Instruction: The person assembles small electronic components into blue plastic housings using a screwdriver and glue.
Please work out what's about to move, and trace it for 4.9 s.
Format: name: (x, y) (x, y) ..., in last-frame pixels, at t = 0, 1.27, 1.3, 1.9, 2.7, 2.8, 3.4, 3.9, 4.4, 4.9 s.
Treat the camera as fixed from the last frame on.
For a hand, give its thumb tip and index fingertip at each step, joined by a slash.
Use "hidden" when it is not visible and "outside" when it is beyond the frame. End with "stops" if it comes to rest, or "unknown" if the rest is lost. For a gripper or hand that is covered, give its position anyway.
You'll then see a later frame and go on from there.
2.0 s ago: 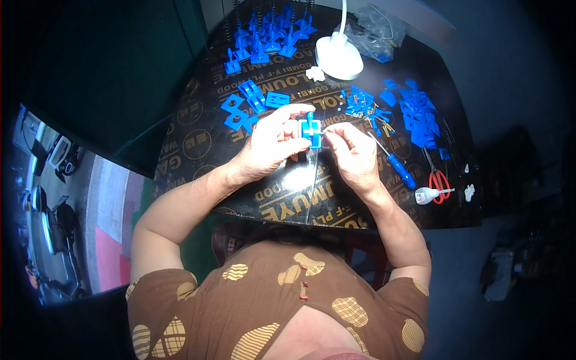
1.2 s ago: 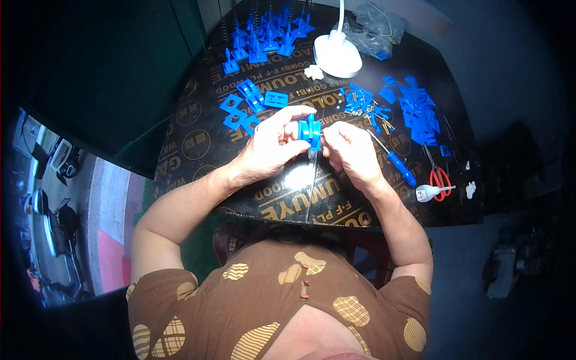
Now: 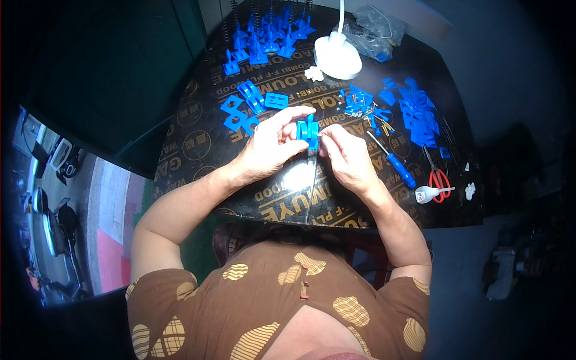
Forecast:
blue plastic housing: (308, 133) (312, 136) (312, 136) (312, 140) (316, 146) (316, 145) (309, 153) stops
left hand: (306, 145)/(310, 113) (307, 142)/(312, 117) (307, 142)/(312, 118) (308, 148)/(311, 122) (286, 122)/(290, 111) (287, 123)/(290, 113) (322, 99)/(323, 95) (344, 93)/(346, 94) (344, 91)/(350, 90) (346, 92)/(353, 90)
right hand: (324, 139)/(321, 141) (327, 131)/(319, 145) (326, 131)/(319, 146) (321, 134)/(318, 149) (321, 142)/(322, 154) (323, 139)/(325, 156) (315, 146)/(316, 159) (311, 148)/(314, 161) (312, 145)/(318, 160) (312, 146)/(319, 161)

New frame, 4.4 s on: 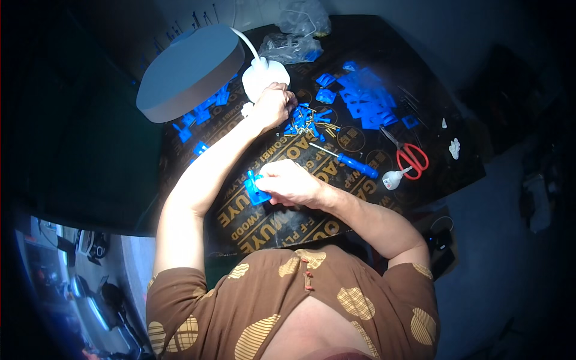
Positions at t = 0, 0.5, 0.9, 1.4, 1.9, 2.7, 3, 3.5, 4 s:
blue plastic housing: (256, 188) (255, 189) (254, 191) (253, 192) (255, 188) (254, 190) (258, 185) (265, 160) (266, 160)
left hand: (286, 109)/(292, 105) (288, 109)/(294, 104) (282, 108)/(286, 103) (288, 110)/(291, 106) (293, 108)/(291, 104) (283, 109)/(281, 106) (261, 118)/(259, 117) (244, 139)/(247, 141) (249, 154)/(251, 154)
right hand: (256, 183)/(268, 192) (256, 184)/(268, 192) (255, 185)/(265, 194) (253, 187)/(262, 194) (255, 183)/(265, 192) (252, 184)/(264, 194) (259, 179)/(270, 189) (271, 155)/(273, 164) (273, 155)/(274, 166)

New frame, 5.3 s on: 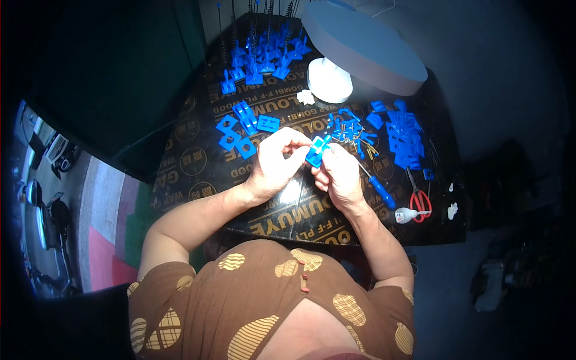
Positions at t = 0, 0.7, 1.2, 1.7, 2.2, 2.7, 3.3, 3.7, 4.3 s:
blue plastic housing: (318, 151) (316, 150) (316, 149) (315, 149) (313, 147) (311, 145) (305, 140) stops
left hand: (306, 150)/(308, 144) (310, 158)/(309, 146) (314, 163)/(308, 145) (313, 163)/(308, 146) (312, 160)/(308, 143) (308, 158)/(303, 142) (299, 144)/(297, 136) (295, 139)/(298, 137) (296, 135)/(297, 136)
right hand: (327, 150)/(320, 157) (324, 151)/(320, 157) (322, 151)/(319, 156) (322, 152)/(319, 156) (326, 150)/(319, 160) (325, 149)/(316, 161) (325, 145)/(314, 149) (368, 169)/(372, 163) (381, 192)/(381, 187)

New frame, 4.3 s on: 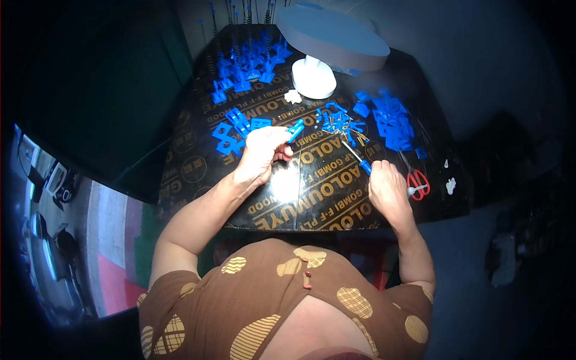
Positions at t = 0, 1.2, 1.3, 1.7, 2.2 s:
blue plastic housing: (294, 131) (297, 134) (298, 135) (299, 137) (303, 141)
blue-handled screwdriver: (365, 166) (359, 166) (359, 166) (345, 175) (341, 176)
right hand: (376, 176)/(376, 172) (379, 182)/(376, 171) (379, 184)/(377, 172) (356, 194)/(361, 181) (348, 195)/(355, 182)

